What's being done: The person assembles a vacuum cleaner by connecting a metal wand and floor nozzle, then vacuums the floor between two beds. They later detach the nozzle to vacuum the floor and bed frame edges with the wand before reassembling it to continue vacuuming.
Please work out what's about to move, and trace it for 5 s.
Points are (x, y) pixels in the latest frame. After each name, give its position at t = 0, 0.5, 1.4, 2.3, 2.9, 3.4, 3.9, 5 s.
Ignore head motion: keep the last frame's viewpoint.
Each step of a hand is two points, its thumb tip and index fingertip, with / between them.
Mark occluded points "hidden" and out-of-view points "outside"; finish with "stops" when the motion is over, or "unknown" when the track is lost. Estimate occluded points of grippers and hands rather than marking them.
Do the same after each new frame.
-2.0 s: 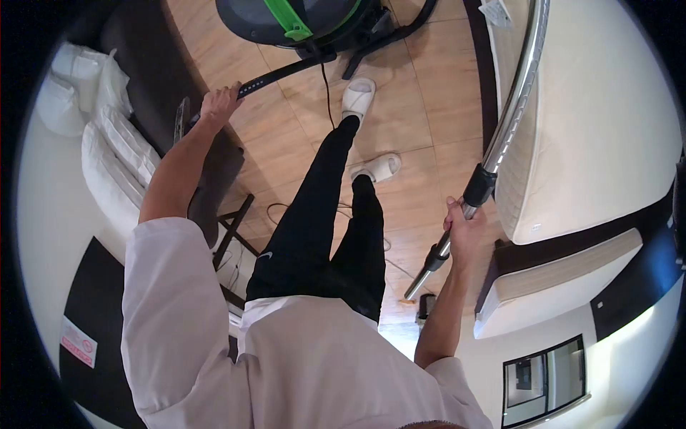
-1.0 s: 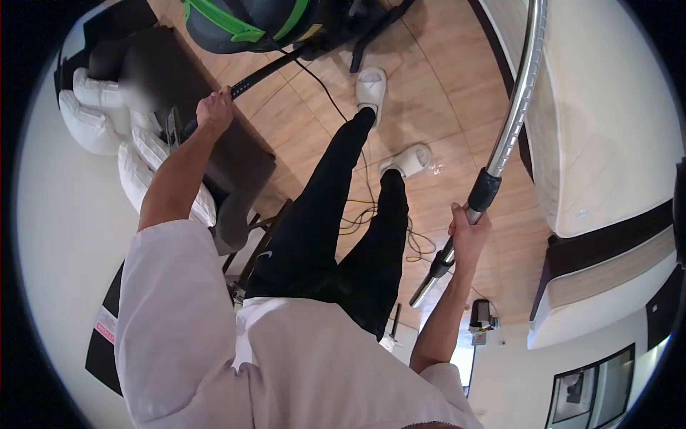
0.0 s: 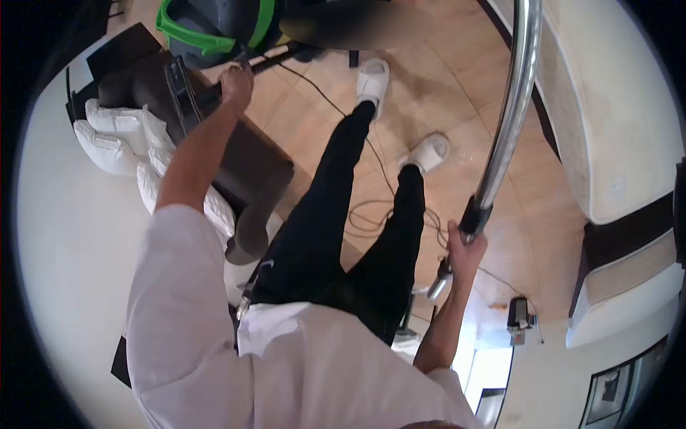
chrome vacuum wand: (477, 214) (432, 223) (424, 177) (196, 86) (176, 104) (175, 87) (174, 89) (62, 287)
black floor nozzle: (182, 94) (182, 102) (182, 102) (194, 102) (177, 139) (154, 134) (157, 137) (76, 295)
black and green vacuum canister: (241, 27) (205, 23) stops
black vacuum hose with handle: (354, 58) (354, 58) (371, 20) (135, 30) stops
left hand: (240, 77)/(239, 66) (350, 77)/(341, 68) (368, 49)/(356, 44) (223, 85)/(222, 77) (226, 93)/(222, 80) (256, 70)/(253, 72) (255, 73)/(251, 75) (96, 252)/(100, 240)
right hand: (450, 221)/(457, 233) (419, 240)/(425, 239) (408, 191)/(415, 192) (192, 120)/(205, 104) (184, 135)/(185, 107) (185, 120)/(190, 101) (187, 123)/(193, 108) (101, 319)/(102, 291)

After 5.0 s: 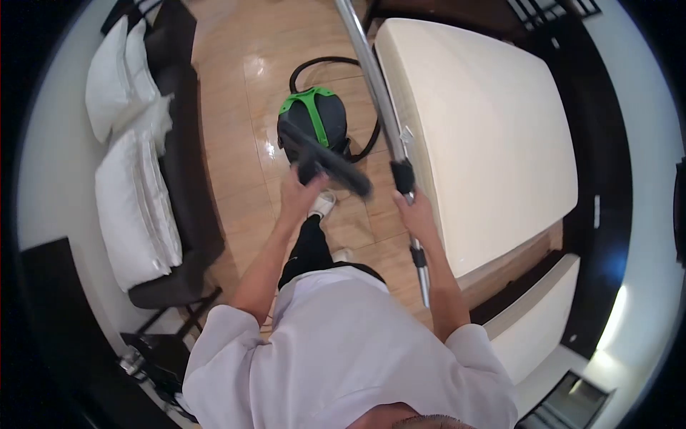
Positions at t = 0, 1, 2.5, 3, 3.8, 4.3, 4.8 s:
chrome vacuum wand: (403, 175) (421, 304) (511, 309) (471, 309) (464, 329) (435, 308) (399, 269)
black floor nozzle: (324, 159) (424, 67) (441, 172) (456, 133) (575, 247) (492, 200) (415, 142)
left hand: (322, 167)/(315, 166) (452, 84)/(440, 100) (451, 196)/(458, 212) (475, 179)/(465, 189) (563, 268)/(554, 267) (493, 224)/(483, 225) (422, 174)/(418, 183)
right hand: (391, 192)/(399, 190) (417, 320)/(420, 317) (545, 331)/(537, 330) (483, 343)/(479, 333) (418, 339)/(418, 335) (406, 328)/(409, 328) (383, 350)/(388, 352)

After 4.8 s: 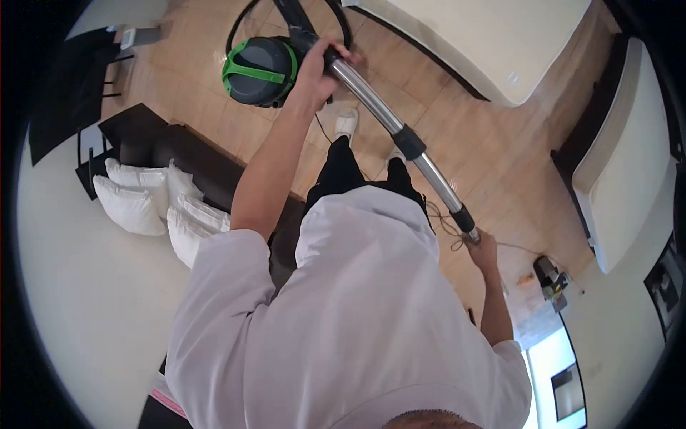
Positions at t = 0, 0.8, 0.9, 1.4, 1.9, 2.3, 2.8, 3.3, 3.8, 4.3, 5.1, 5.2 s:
chrome vacuum wand: (408, 143) (433, 198) (430, 194) (404, 168) (406, 152) (408, 153) (408, 151) (404, 150) (410, 162) (411, 168) (425, 179) (426, 181)
black floor nozzle: (296, 19) (433, 131) (431, 129) (399, 105) (397, 98) (401, 103) (395, 102) (393, 100) (408, 100) (422, 104) (417, 114) (418, 115)
black and green vacuum canister: (263, 72) (263, 72) (263, 72) (263, 72) (263, 72) (263, 72) (271, 75) (269, 98) (287, 90) (299, 95) (350, 91) (350, 91)
black vacuum hose with handle: (343, 24) (338, 86) (338, 89) (365, 85) (365, 100) (367, 93) (367, 93) (367, 93) (367, 93) (367, 93) (362, 102) (364, 107)
left hand: (334, 35)/(339, 46) (336, 96)/(329, 97) (342, 94)/(336, 96) (376, 85)/(375, 87) (367, 111)/(355, 110) (286, 67)/(280, 58) (245, 76)/(233, 77) (249, 121)/(236, 106) (265, 81)/(253, 71) (268, 75)/(263, 69) (359, 107)/(367, 105) (363, 111)/(372, 107)
right hand: (464, 236)/(472, 236) (394, 260)/(395, 265) (392, 252)/(393, 257) (401, 221)/(391, 223) (415, 205)/(406, 205) (418, 204)/(408, 207) (420, 198)/(409, 201) (408, 198)/(398, 201) (400, 201)/(399, 208) (401, 199)/(397, 206) (428, 219)/(416, 223) (429, 220)/(416, 224)

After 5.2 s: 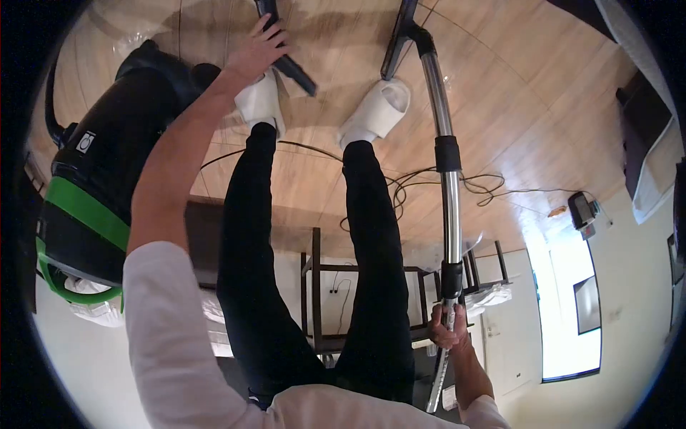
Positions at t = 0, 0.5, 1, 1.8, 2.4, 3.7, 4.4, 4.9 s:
chrome vacuum wand: (450, 193) (456, 198) (451, 200) (404, 206) (442, 201) (433, 195) (400, 197) (412, 192)
black floor nozzle: (405, 30) (425, 37) (419, 43) (385, 38) (424, 26) (435, 33) (387, 20) (390, 13)
black vacuum hose with handle: (274, 45) (382, 11) (358, 23) (324, 19) (344, 41) (422, 32) (422, 32) (294, 55)
left hand: (271, 59)/(288, 41) (415, 30)/(421, 0) (404, 43)/(406, 16) (365, 36)/(353, 13) (368, 64)/(366, 37) (441, 15)/(436, 5) (384, 26)/(373, 34) (290, 89)/(289, 67)
right hand: (461, 301)/(437, 322) (458, 297)/(434, 314) (454, 294)/(429, 310) (408, 293)/(410, 297) (447, 302)/(421, 316) (430, 291)/(419, 296) (404, 289)/(406, 293) (411, 290)/(407, 293)

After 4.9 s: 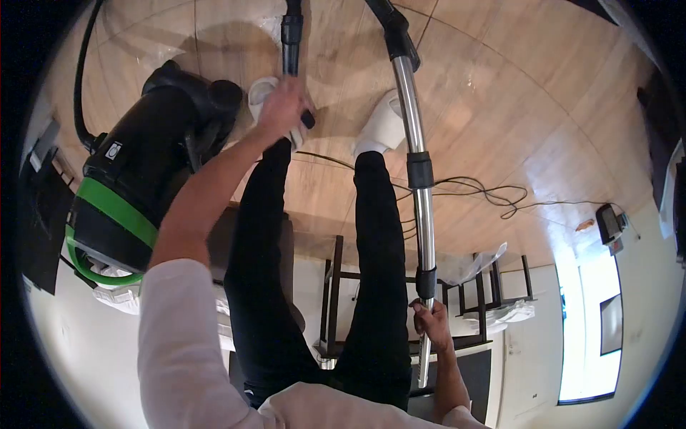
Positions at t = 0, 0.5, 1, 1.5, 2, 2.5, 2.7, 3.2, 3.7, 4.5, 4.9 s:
chrome vacuum wand: (422, 204) (434, 213) (464, 224) (546, 336) (543, 337) (547, 316) (543, 312) (546, 299) (534, 307) (566, 297) (574, 281)
black floor nozzle: (394, 24) (396, 30) (452, 59) (653, 219) (598, 331) (562, 332) (564, 324) (572, 314) (596, 317) (623, 276) (615, 277)
black vacuum hose with handle: (290, 75) (311, 67) (365, 91) hidden hidden hidden hidden hidden hidden hidden hidden
left hand: (303, 103)/(301, 82) (334, 39)/(305, 7) (355, 68)/(382, 22) outside unknown
right hand: (414, 302)/(411, 305) (420, 315)/(415, 319) (451, 331)/(429, 340) (542, 338)/(533, 347) (580, 327)/(573, 330) (567, 316)/(565, 316) (566, 310)/(563, 312) (572, 299)/(569, 295) (575, 302)/(569, 294) (609, 282)/(603, 278) (615, 265)/(611, 264)

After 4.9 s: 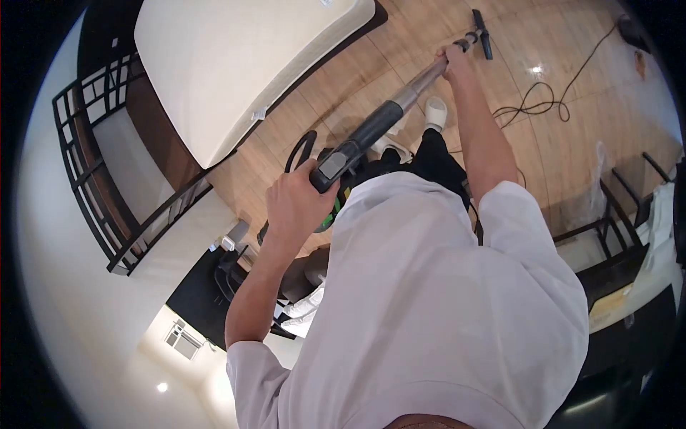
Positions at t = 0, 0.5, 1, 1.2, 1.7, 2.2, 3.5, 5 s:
chrome vacuum wand: (434, 71) (435, 72) (432, 79) (431, 77) (430, 84) (418, 80) (423, 89) (412, 19)
black floor nozzle: (481, 34) (498, 34) (491, 42) (507, 41) hidden hidden hidden outside
black vacuum hose with handle: (327, 172) (323, 184) (318, 190) (315, 190) (318, 197) (315, 190) (333, 190) (401, 137)
left hand: (333, 176)/(317, 169) (322, 191)/(311, 174) (308, 198)/(300, 180) (310, 200)/(301, 185) (333, 208)/(320, 212) (334, 197)/(321, 206) (334, 196)/(332, 187) (411, 136)/(399, 148)
right hand: (440, 44)/(442, 46) (440, 46)/(440, 48) (434, 56)/(435, 58) (440, 53)/(440, 57) (445, 56)/(457, 51) (428, 55)/(428, 56) (431, 59)/(427, 62) (398, 27)/(401, 33)

